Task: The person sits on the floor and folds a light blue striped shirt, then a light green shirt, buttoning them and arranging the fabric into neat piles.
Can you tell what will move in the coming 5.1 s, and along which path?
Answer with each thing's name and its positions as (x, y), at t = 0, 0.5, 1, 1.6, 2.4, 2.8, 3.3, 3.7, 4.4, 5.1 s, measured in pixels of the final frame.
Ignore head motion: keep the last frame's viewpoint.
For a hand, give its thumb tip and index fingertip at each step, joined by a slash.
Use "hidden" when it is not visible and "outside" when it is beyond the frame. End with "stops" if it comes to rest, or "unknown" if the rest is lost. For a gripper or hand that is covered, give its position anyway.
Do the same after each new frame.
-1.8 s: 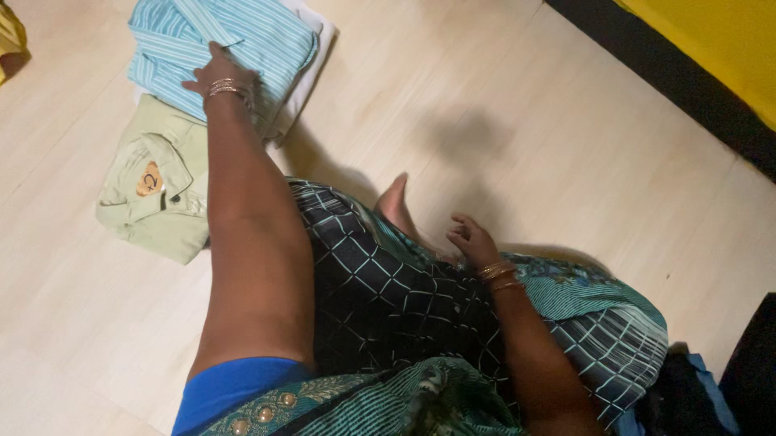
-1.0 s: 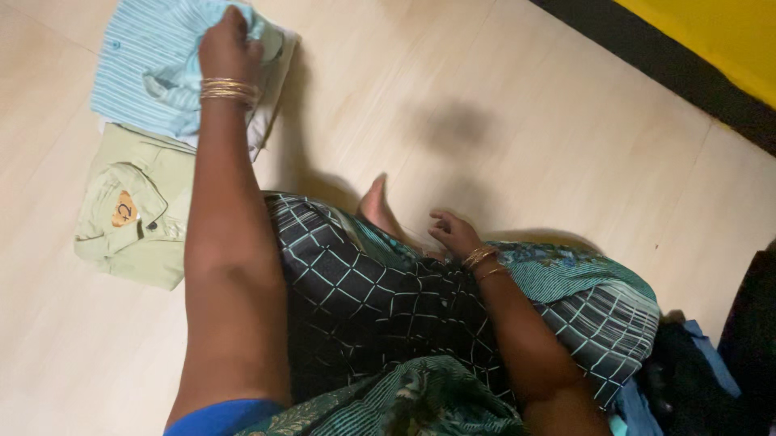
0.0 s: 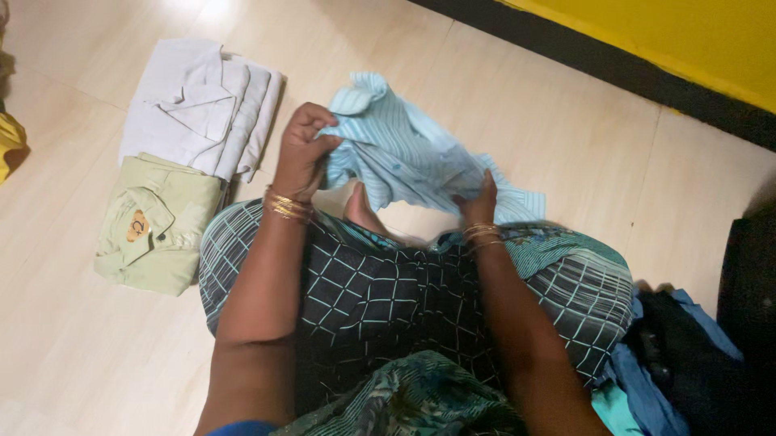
light blue striped shirt: (406, 155) (421, 138) (455, 166) (463, 167) stops
left hand: (336, 145)/(326, 126) (284, 117)/(278, 103) (406, 184)/(408, 175) (415, 194)/(420, 202) (409, 195)/(413, 207) (410, 199)/(413, 209) (408, 202)/(412, 203) stops
right hand: (455, 196)/(487, 171) (550, 170)/(550, 166) (486, 179)/(490, 185) (423, 201)/(420, 196) stops

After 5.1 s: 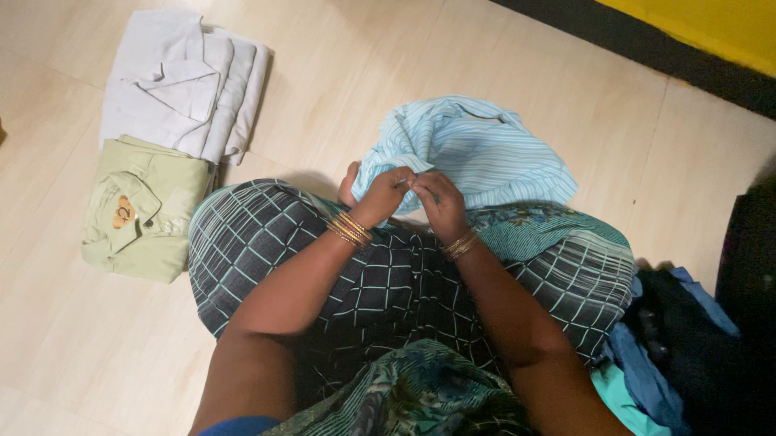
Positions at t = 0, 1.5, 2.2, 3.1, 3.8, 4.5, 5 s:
left hand: (411, 182)/(413, 183) (414, 183)/(416, 186) (412, 180)/(415, 185) (418, 185)/(423, 187) (399, 149)/(413, 169) (422, 183)/(416, 156) (425, 184)/(412, 183)
right hand: (416, 187)/(417, 185) (419, 185)/(419, 184) (417, 185)/(417, 185) (433, 179)/(426, 187) (458, 166)/(448, 166) (420, 189)/(430, 180) (428, 182)/(431, 184)

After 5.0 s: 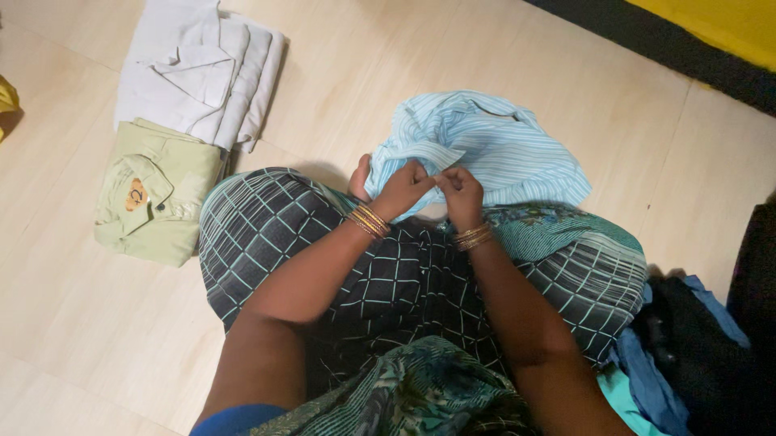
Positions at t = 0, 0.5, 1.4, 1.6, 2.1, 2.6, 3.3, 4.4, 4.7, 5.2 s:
left hand: (434, 179)/(421, 178) (429, 178)/(424, 164) (426, 174)/(424, 177) (430, 179)/(427, 175) (431, 182)/(425, 181) (427, 169)/(428, 165) (430, 176)/(430, 166) (426, 193)/(435, 175) (439, 186)/(427, 181) (432, 169)/(430, 179)
right hand: (438, 177)/(441, 179) (436, 177)/(434, 181) (433, 177)/(435, 181) (433, 175)/(438, 174) (434, 178)/(440, 185) (446, 173)/(444, 179) (480, 160)/(483, 159) (454, 171)/(454, 165) (437, 181)/(439, 163) (427, 182)/(434, 164)

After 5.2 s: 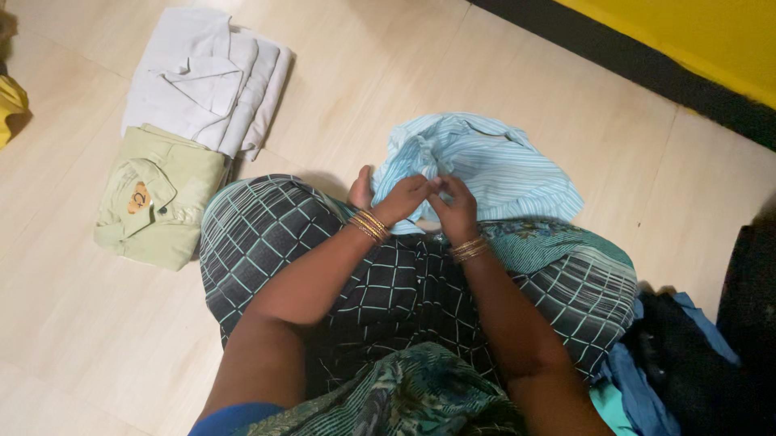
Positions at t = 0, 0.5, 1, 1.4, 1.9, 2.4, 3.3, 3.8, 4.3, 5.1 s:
left hand: (434, 183)/(432, 192) (437, 186)/(430, 196) (427, 184)/(426, 176) (437, 193)/(421, 189) (429, 188)/(425, 188) (425, 186)/(425, 187) (426, 185)/(427, 188) (426, 184)/(427, 188) (429, 185)/(430, 190) (431, 178)/(427, 182)
right hand: (429, 194)/(436, 178) (434, 187)/(440, 185) (432, 189)/(439, 195) (437, 188)/(439, 186) (435, 188)/(435, 178) (436, 190)/(432, 183) (441, 185)/(436, 181) (435, 193)/(439, 190) (456, 182)/(457, 175) (473, 175)/(474, 167)

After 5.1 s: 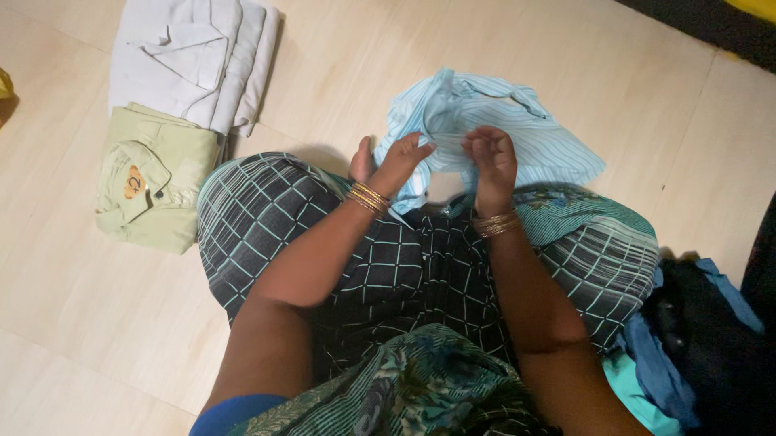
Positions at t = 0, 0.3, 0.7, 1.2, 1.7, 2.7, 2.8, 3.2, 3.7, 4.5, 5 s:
light blue striped shirt: (470, 121) (476, 128) (476, 130) (476, 130) (477, 131) (470, 131) (454, 124) (426, 126) (442, 136) stops
left hand: (433, 149)/(429, 152) (431, 147)/(425, 155) (436, 158)/(430, 152) (435, 159)/(429, 150) (437, 163)/(436, 158) (435, 156)/(431, 156) (400, 119)/(403, 127) (351, 86)/(361, 86) (429, 149)/(427, 152) (434, 164)/(430, 162) (436, 163)/(436, 159)
right hand: (477, 143)/(478, 134) (444, 157)/(452, 147) (448, 157)/(451, 156) (439, 159)/(444, 159) (446, 159)/(447, 161) (424, 179)/(437, 148) (436, 169)/(452, 134) (533, 132)/(535, 125) (547, 134)/(570, 112) (442, 162)/(445, 161) (445, 157)/(445, 161)

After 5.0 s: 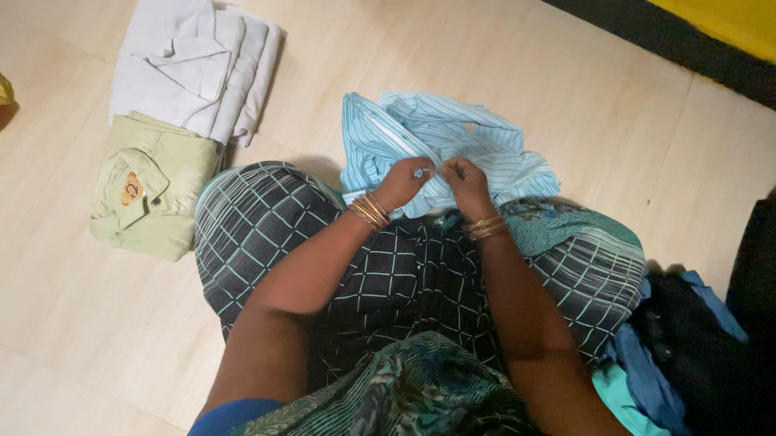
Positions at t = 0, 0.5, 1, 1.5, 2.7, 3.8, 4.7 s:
left hand: (433, 173)/(432, 170) (433, 173)/(433, 173) (438, 178)/(441, 175) (419, 155)/(425, 155) (429, 177)/(426, 176) (425, 171)/(423, 170) (424, 170)/(422, 173)
right hand: (442, 169)/(442, 172) (443, 165)/(443, 167) (450, 161)/(450, 165) (438, 172)/(450, 159) (437, 174)/(437, 175) (431, 176)/(433, 169) (428, 176)/(434, 166)

